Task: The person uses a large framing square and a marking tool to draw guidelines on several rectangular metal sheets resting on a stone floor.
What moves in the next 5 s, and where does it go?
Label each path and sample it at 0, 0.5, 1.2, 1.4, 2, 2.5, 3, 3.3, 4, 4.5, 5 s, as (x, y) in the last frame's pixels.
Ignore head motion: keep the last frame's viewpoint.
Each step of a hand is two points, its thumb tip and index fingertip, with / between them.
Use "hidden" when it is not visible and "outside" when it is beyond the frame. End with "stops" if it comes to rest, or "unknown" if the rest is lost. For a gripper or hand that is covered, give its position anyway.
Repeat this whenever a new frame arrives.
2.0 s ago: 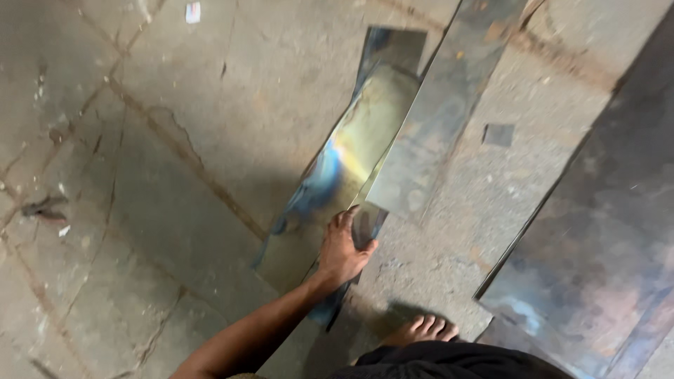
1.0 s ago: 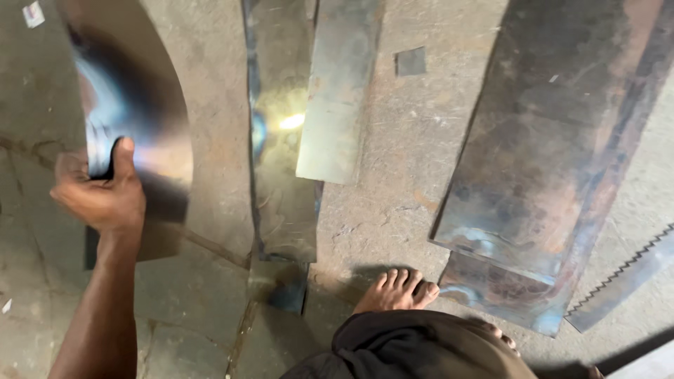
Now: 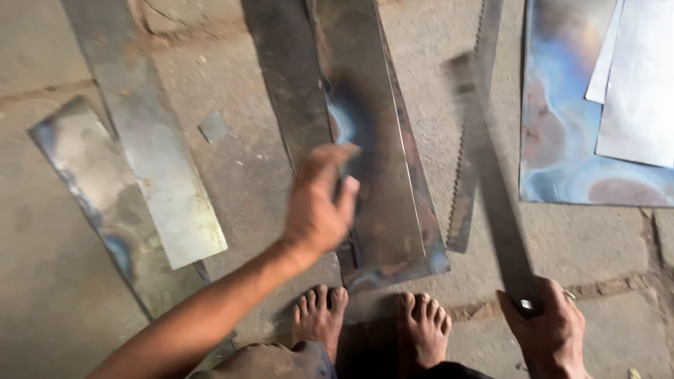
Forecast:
heat-tinted rectangular metal sheet: (369, 126) (372, 147) (354, 99) (327, 119) stops
steel framing square: (495, 184) (386, 224) (357, 169) (356, 182) (351, 190) (350, 191) (354, 190) (357, 190) (300, 204) stops
small white marking chalk: (526, 304) (481, 276) (428, 242) (413, 233) (405, 212) (399, 195) (399, 193) (384, 189) (348, 178) (350, 180) (357, 218)
left hand: (351, 181)/(352, 150) (360, 251)/(348, 224) (338, 188)/(325, 170) (344, 197)/(331, 178) (341, 206)/(339, 182) (339, 207)/(341, 182) (339, 207)/(341, 182) (342, 206)/(340, 181) (279, 223)/(271, 200) (317, 205)/(337, 178) (324, 207)/(339, 183)
right hand: (500, 295)/(525, 286) (411, 292)/(423, 251) (397, 233)/(433, 193) (409, 242)/(418, 217) (407, 247)/(403, 233) (404, 202)/(403, 193) (404, 200)/(404, 198) (374, 252)/(372, 244) (344, 202)/(356, 174) (347, 203)/(355, 177) (361, 227)/(360, 216)

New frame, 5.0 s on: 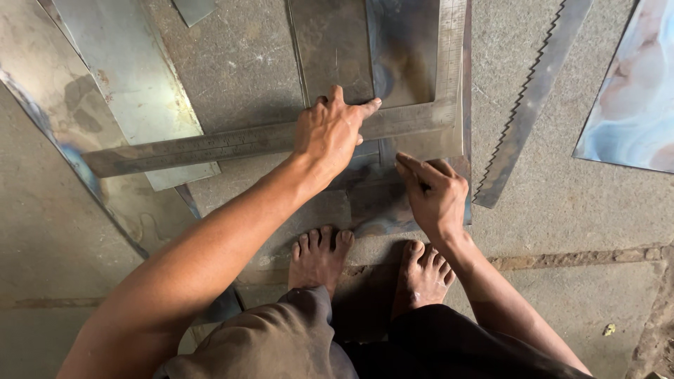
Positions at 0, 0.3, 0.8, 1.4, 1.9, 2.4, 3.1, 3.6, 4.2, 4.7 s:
heat-tinted rectangular metal sheet: (411, 19) (411, 19) (411, 19) (411, 19) (411, 19) (411, 19) (411, 19) (411, 19) (448, 59) (424, 109)
steel framing square: (321, 132) (321, 133) (321, 134) (320, 134) (320, 134) (320, 135) (321, 133) (331, 128) (286, 100) (320, 57)
small white marking chalk: (398, 156) (400, 143) (398, 141) (398, 141) (398, 141) (401, 142) (403, 140) (436, 155) (476, 173) (465, 184)
left hand: (354, 134)/(376, 103) (356, 135)/(376, 103) (357, 137)/(376, 103) (357, 138)/(376, 104) (357, 138)/(377, 104) (358, 137)/(377, 104) (358, 136)/(377, 103) (365, 135)/(378, 97) (343, 87)/(339, 30) (387, 50)/outside
right hand: (403, 167)/(403, 152) (405, 152)/(405, 140) (405, 153)/(404, 139) (407, 153)/(405, 140) (406, 153)/(405, 141) (409, 152)/(408, 140) (410, 152)/(408, 137) (410, 188)/(422, 181) (426, 218)/(509, 158) (435, 211)/(483, 171)

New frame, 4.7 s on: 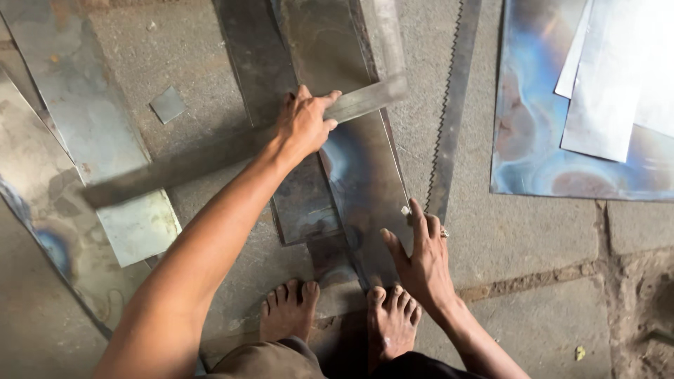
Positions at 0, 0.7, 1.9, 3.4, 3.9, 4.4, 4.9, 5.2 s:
heat-tinted rectangular metal sheet: (363, 158) (352, 138) (352, 138) (352, 138) (352, 138) (352, 138) (380, 150) (403, 156)
steel framing square: (284, 132) (294, 119) (270, 136) (267, 138) (262, 140) (262, 137) (251, 133) (356, 143)
small white marking chalk: (405, 212) (377, 110) (347, 212) (333, 132) (332, 133) (369, 177) (405, 217) (447, 222)
left hand: (334, 123)/(338, 90) (329, 125)/(335, 89) (298, 142)/(302, 109) (301, 143)/(304, 111) (300, 142)/(305, 111) (301, 140)/(306, 110) (309, 108)/(302, 75) (379, 41)/(340, 19)
right hand: (388, 237)/(416, 200) (381, 126)/(378, 117) (352, 213)/(351, 209) (340, 139)/(338, 130) (339, 139)/(336, 129) (342, 156)/(353, 146) (394, 251)/(413, 218) (432, 250)/(440, 223)

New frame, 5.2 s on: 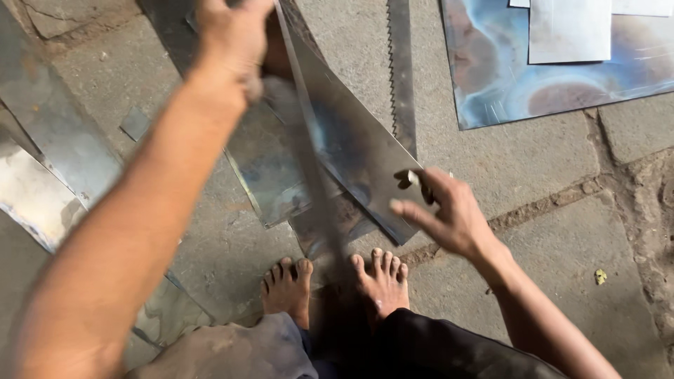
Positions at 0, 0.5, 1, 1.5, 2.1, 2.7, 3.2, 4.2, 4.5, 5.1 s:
heat-tinted rectangular metal sheet: (350, 118) (300, 107) stops
steel framing square: (297, 116) (286, 124) (308, 140) (306, 142) (286, 126) (289, 129) (280, 143) (292, 133) (331, 116) (322, 109)
small white marking chalk: (412, 178) (423, 274) hidden hidden hidden hidden hidden hidden (466, 264) (455, 255)
left hand: (273, 1)/outside (229, 89)/(211, 99) (216, 83)/(223, 62) (216, 85)/(222, 63) (203, 77)/(214, 59) (198, 80)/(209, 54) (210, 82)/(202, 55) (203, 99)/(196, 80) (205, 68)/(216, 46) (238, 41)/(243, 24)
right hand: (396, 211)/(407, 180) (409, 275)/(429, 253) (376, 281)/(374, 259) (372, 285)/(370, 262) (417, 285)/(440, 263) (421, 286)/(443, 267) (345, 180)/(339, 166) (429, 305)/(438, 276) (451, 268)/(471, 248) (442, 259)/(463, 237)

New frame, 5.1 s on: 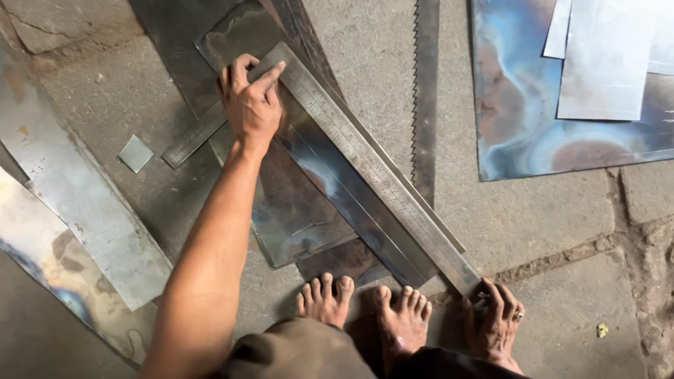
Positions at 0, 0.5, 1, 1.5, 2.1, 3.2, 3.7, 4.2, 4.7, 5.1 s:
heat-tinted rectangular metal sheet: (335, 160) (335, 160) (335, 160) (335, 160) (335, 160) (323, 134) (286, 160) (207, 188) stops
steel framing square: (356, 151) (358, 145) (344, 140) (337, 152) (339, 140) (609, 77) (573, 48) (431, 88) (294, 163) (299, 167)
small white marking chalk: (481, 298) (481, 294) (480, 289) hidden hidden hidden hidden hidden hidden (374, 217)
left hand: (275, 79)/(283, 64) (273, 82)/(289, 67) (257, 81)/(274, 69) (310, 123)/(256, 54) (305, 110)/(247, 52) (339, 192)/(394, 131) (342, 155)/(344, 119) (334, 104)/(322, 76) (296, 179)/(276, 158) (297, 184)/(288, 157)
right hand: (467, 301)/(490, 280) (471, 290)/(491, 270) (469, 291)/(490, 271) (423, 217)/(415, 195) (442, 237)/(422, 212) (501, 229)/(527, 232) (500, 210)/(525, 199) (385, 180)/(417, 150) (361, 242)/(348, 225) (379, 223)/(370, 203)

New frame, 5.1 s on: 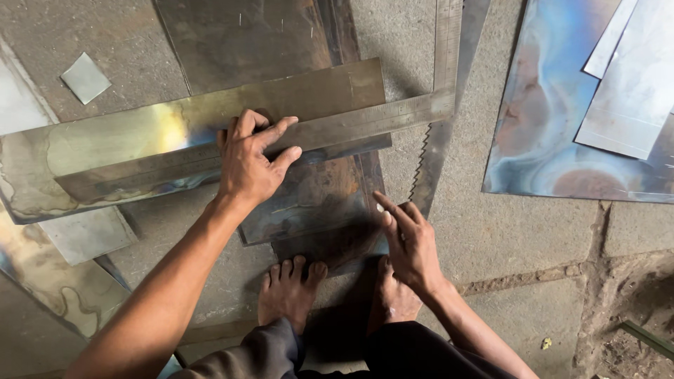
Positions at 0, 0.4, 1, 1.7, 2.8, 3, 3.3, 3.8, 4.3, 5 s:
steel framing square: (305, 135) (304, 137) (314, 136) (279, 75) (284, 75) (285, 72) (284, 76) (220, 203) (235, 197) (234, 196)
small white marking chalk: (380, 207) hidden hidden hidden (336, 85) (334, 100) (332, 120) (328, 153) (325, 183) (324, 183)
left hand: (300, 155)/(295, 121) (298, 156)/(293, 123) (298, 162)/(293, 128) (275, 94)/(262, 59) (283, 99)/(270, 61) (279, 97)/(267, 60) (282, 99)/(267, 62) (218, 229)/(186, 184) (203, 222)/(169, 194) (202, 222)/(170, 193)
right hand: (385, 215)/(378, 191) (385, 186)/(381, 177) (371, 158)/(376, 163) (353, 226)/(355, 217) (343, 97)/(341, 84) (341, 90)/(346, 90) (344, 167)/(355, 141) (318, 201)/(314, 159) (328, 192)/(329, 158) (327, 192)/(330, 158)

